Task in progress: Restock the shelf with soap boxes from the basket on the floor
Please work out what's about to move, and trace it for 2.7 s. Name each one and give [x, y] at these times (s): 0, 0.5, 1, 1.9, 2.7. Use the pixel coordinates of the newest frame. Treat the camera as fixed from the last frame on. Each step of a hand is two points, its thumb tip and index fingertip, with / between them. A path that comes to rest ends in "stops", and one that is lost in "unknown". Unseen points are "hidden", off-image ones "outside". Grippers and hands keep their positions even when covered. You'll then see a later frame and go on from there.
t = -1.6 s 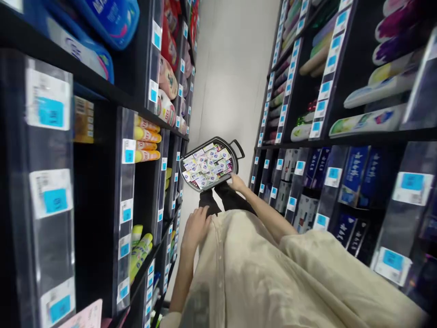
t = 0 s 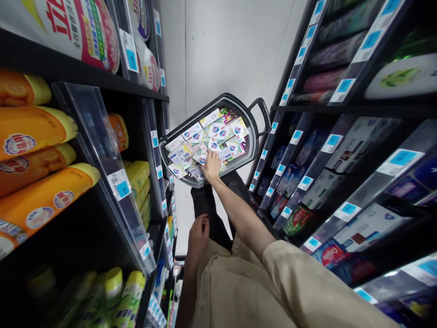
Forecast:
white and pink soap box: [222, 157] [231, 154] [230, 155] [240, 156] [239, 157]
left hand: [206, 221]/[207, 215] [192, 167]/[193, 161] [191, 137]/[190, 131] [217, 144]/[216, 142] [208, 151]/[208, 149]
right hand: [204, 164]/[206, 150] [235, 163]/[237, 150] [236, 164]/[236, 151] [244, 164]/[245, 152] [243, 163]/[245, 152]

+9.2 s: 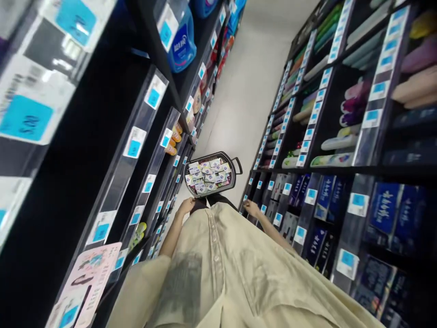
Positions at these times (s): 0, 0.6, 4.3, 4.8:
left hand: [196, 202]/[196, 201] [196, 188]/[195, 183] unknown
right hand: [244, 204]/[243, 205] [216, 174]/[216, 169] unknown

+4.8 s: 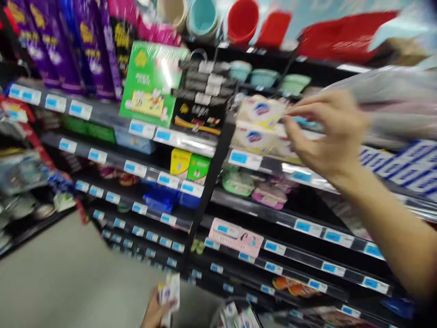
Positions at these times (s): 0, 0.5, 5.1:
white and yellow soap box: hidden [191, 256] [300, 118]
right hand: [276, 126]/[273, 125] [212, 292]/[188, 242] [304, 123]/[313, 114]

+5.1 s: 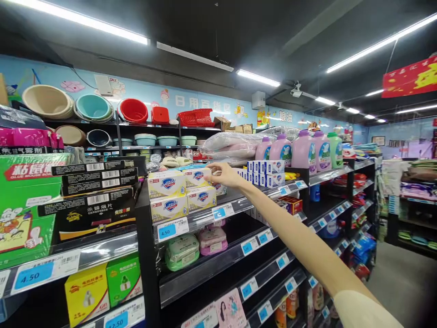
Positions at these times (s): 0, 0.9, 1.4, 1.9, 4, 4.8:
right hand: [201, 181]/[203, 171] outside outside outside unknown

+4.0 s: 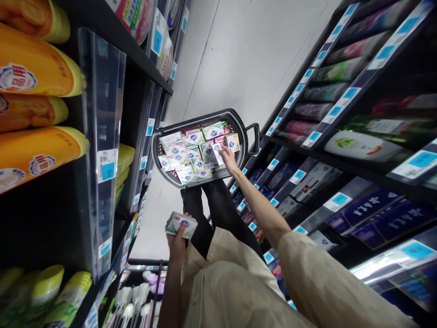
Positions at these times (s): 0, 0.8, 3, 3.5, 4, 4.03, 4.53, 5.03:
left hand: [184, 221]/[180, 215] [177, 227]/[174, 217] unknown

